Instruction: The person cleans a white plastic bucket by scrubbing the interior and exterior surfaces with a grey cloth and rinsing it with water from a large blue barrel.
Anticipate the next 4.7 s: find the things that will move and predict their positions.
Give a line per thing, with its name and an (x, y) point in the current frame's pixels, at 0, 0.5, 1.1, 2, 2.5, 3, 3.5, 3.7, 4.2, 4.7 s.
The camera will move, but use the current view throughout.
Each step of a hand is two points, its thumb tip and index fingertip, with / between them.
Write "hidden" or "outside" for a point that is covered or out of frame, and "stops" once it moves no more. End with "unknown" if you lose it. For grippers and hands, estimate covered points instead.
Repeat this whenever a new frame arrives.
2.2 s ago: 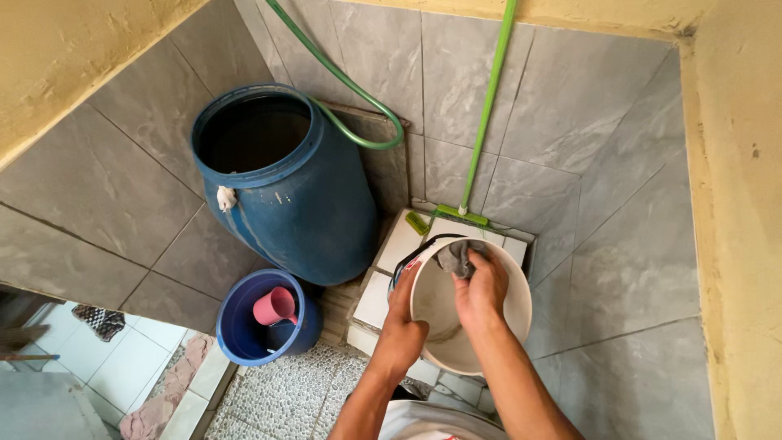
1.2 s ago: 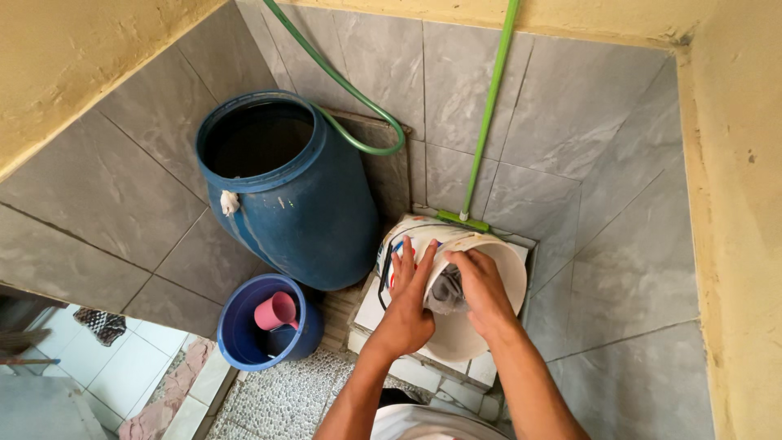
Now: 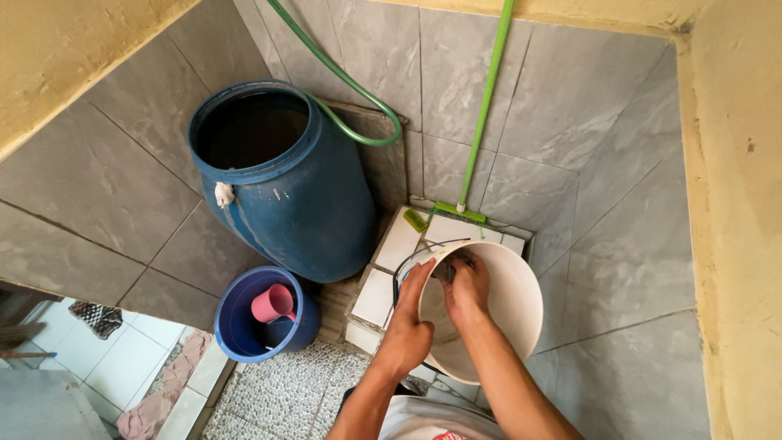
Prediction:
grey cloth: (453, 263) (455, 270) (426, 273) (418, 288) (417, 288) (418, 292) (418, 296) (434, 272) (437, 257) (470, 258)
left hand: (421, 332)/(432, 262) (416, 339)/(435, 269) (413, 328)/(419, 259) (413, 321)/(415, 252) (410, 320)/(426, 254) (414, 327)/(440, 262) (412, 324)/(433, 265) (410, 325)/(423, 263) (414, 322)/(410, 262) (425, 330)/(431, 266)
right hand: (455, 257)/(455, 247) (453, 260)/(452, 252) (437, 264)/(440, 251) (423, 275)/(420, 259) (409, 288)/(402, 278) (409, 288)/(405, 280) (409, 307)/(398, 299) (437, 264)/(438, 250) (444, 251)/(446, 239) (490, 243)/(484, 235)

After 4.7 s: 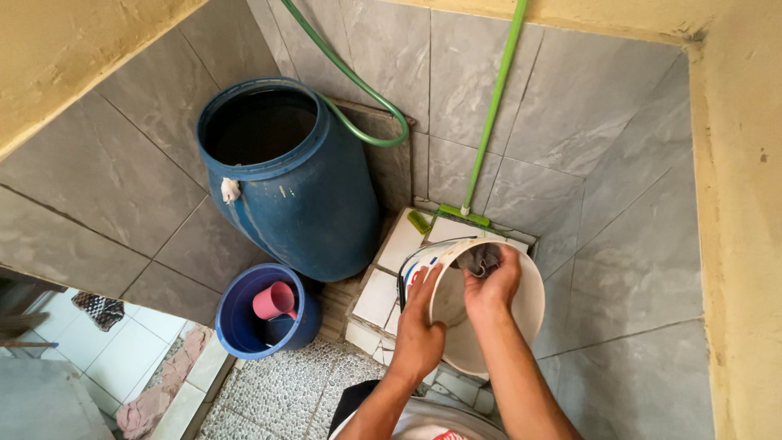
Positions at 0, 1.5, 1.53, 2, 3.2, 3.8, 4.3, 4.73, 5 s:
grey cloth: (478, 259) (439, 258) (436, 264) (437, 271) (424, 288) (442, 269) (443, 276) (440, 271) (425, 287)
left hand: (431, 329)/(439, 266) (425, 319)/(422, 251) (425, 320)/(424, 251) (425, 324)/(430, 254) (417, 318)/(430, 254) (413, 322)/(432, 257) (419, 327)/(440, 260) (412, 322)/(432, 257) (415, 320)/(436, 256)
right hand: (498, 244)/(492, 236) (441, 255)/(445, 249) (437, 261)/(438, 253) (439, 259)/(437, 247) (413, 288)/(405, 278) (447, 252)/(447, 242) (449, 255)/(450, 247) (441, 257)/(439, 247) (414, 294)/(406, 282)

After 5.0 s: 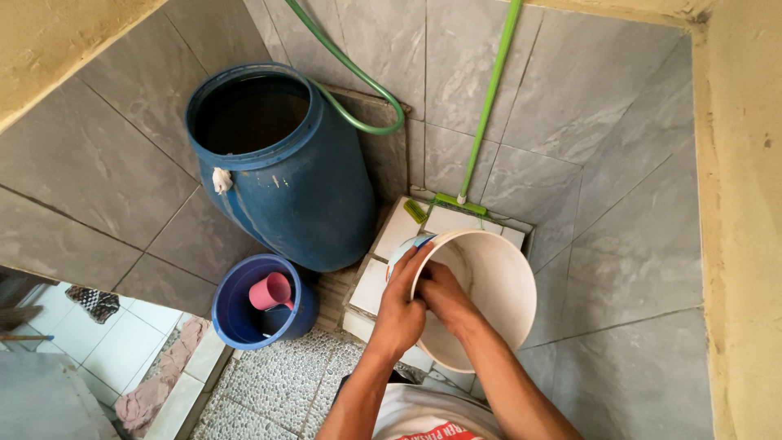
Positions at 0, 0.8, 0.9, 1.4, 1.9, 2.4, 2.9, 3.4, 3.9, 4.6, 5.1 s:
white plastic bucket: (468, 299) (473, 301) (473, 301) (462, 288) (460, 284) (446, 284) (445, 267) (468, 298) (466, 301) (459, 287) (456, 292)
grey cloth: (423, 276) (425, 266) (418, 279) (412, 273) (415, 259) (475, 252) (434, 280) (418, 277) (416, 276) (426, 242) (423, 253)
left hand: (413, 310)/(434, 245) (414, 312)/(425, 247) (412, 314)/(429, 249) (407, 310)/(406, 247) (409, 311)/(401, 248) (418, 325)/(431, 261) (421, 307)/(423, 241) (415, 312)/(431, 244) (410, 315)/(429, 250) (404, 312)/(400, 243) (402, 314)/(404, 247)
right hand: (412, 283)/(404, 271) (429, 251)/(427, 240) (411, 270)/(405, 259) (417, 263)/(413, 250) (414, 257)/(414, 244) (495, 227)/(486, 228) (433, 249)/(428, 236) (407, 278)/(397, 265) (405, 276)/(396, 267) (432, 238)/(432, 227) (423, 255)/(419, 241)

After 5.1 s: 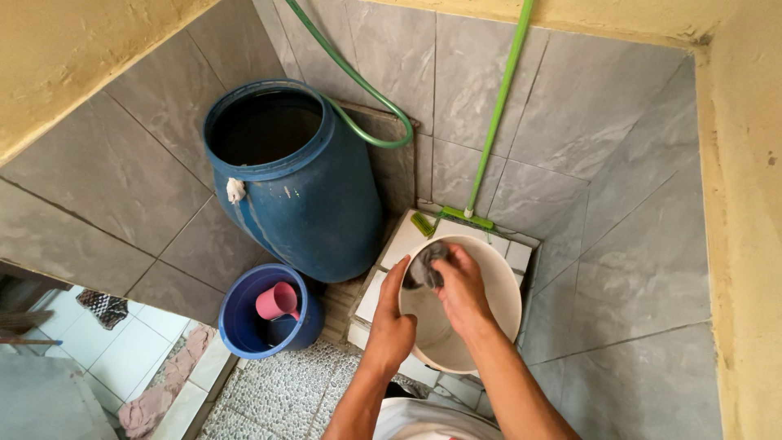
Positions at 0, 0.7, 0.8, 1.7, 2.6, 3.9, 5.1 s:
white plastic bucket: (459, 303) (471, 310) (470, 312) (471, 307) (464, 297) (477, 309) (466, 310)
grey cloth: (428, 264) (427, 281) (422, 289) (424, 285) (465, 253) (429, 290) (435, 270)
left hand: (407, 324)/(408, 258) (413, 324)/(423, 259) (414, 324)/(431, 261) (409, 318)/(427, 254) (414, 321)/(428, 257) (415, 324)/(437, 258) (409, 322)/(422, 261)
right hand: (427, 266)/(424, 253) (427, 267)/(424, 256) (415, 283)/(405, 275) (421, 269)/(416, 257) (479, 237)/(468, 232) (422, 276)/(414, 267) (438, 263)/(433, 251)

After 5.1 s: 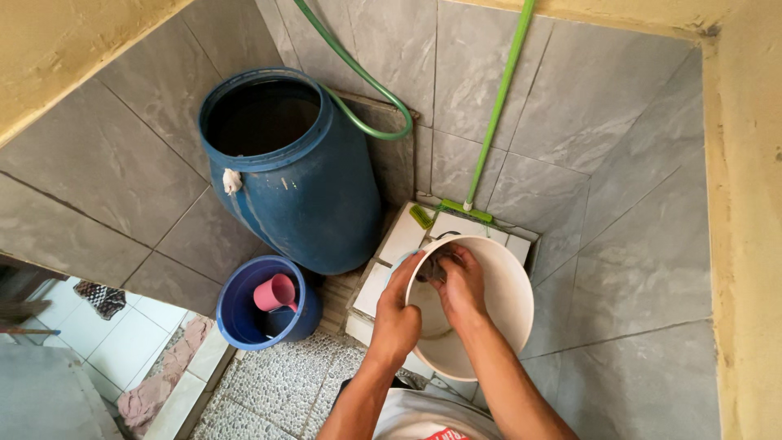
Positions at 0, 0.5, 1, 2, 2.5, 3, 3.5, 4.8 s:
white plastic bucket: (467, 307) (461, 299) (466, 299) (477, 300) (477, 302) (476, 302) (477, 262) (475, 309)
grey cloth: (435, 265) (443, 251) (435, 255) (446, 254) (450, 252) (483, 249) (480, 260) (428, 279)
left hand: (408, 318)/(422, 257) (406, 316)/(410, 252) (410, 315)/(412, 253) (419, 314)/(424, 250) (421, 322)/(423, 255) (424, 325)/(427, 258) (439, 316)/(433, 252) (419, 318)/(429, 254)
right hand: (438, 259)/(434, 246) (444, 247)/(449, 237) (438, 248)/(440, 237) (449, 247)/(453, 239) (451, 248)/(454, 238) (511, 235)/(500, 230) (503, 232)/(493, 219) (433, 270)/(431, 258)

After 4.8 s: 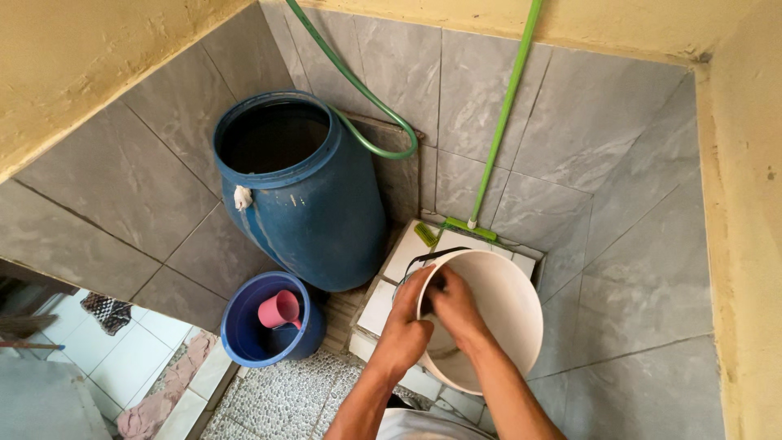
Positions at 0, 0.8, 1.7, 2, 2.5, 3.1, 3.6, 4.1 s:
white plastic bucket: (478, 320) (462, 313) (441, 307) (443, 295) (427, 301) (412, 283) (426, 294) (423, 298)
grey cloth: (431, 291) (419, 303) (453, 298) (462, 293) (497, 237) (438, 263) (461, 250) (472, 249)
left hand: (423, 328)/(433, 266) (408, 315)/(418, 264) (428, 271)/(425, 251) (444, 318)/(419, 281) (433, 311)/(406, 280) (404, 229)/(383, 253) (400, 230)/(390, 256) (409, 241)/(398, 268)
right hand: (437, 282)/(435, 270) (418, 298)/(410, 291) (447, 329)/(436, 296) (446, 322)/(447, 296) (477, 261)/(490, 243) (426, 284)/(432, 260) (457, 263)/(457, 241) (467, 254)/(466, 236)

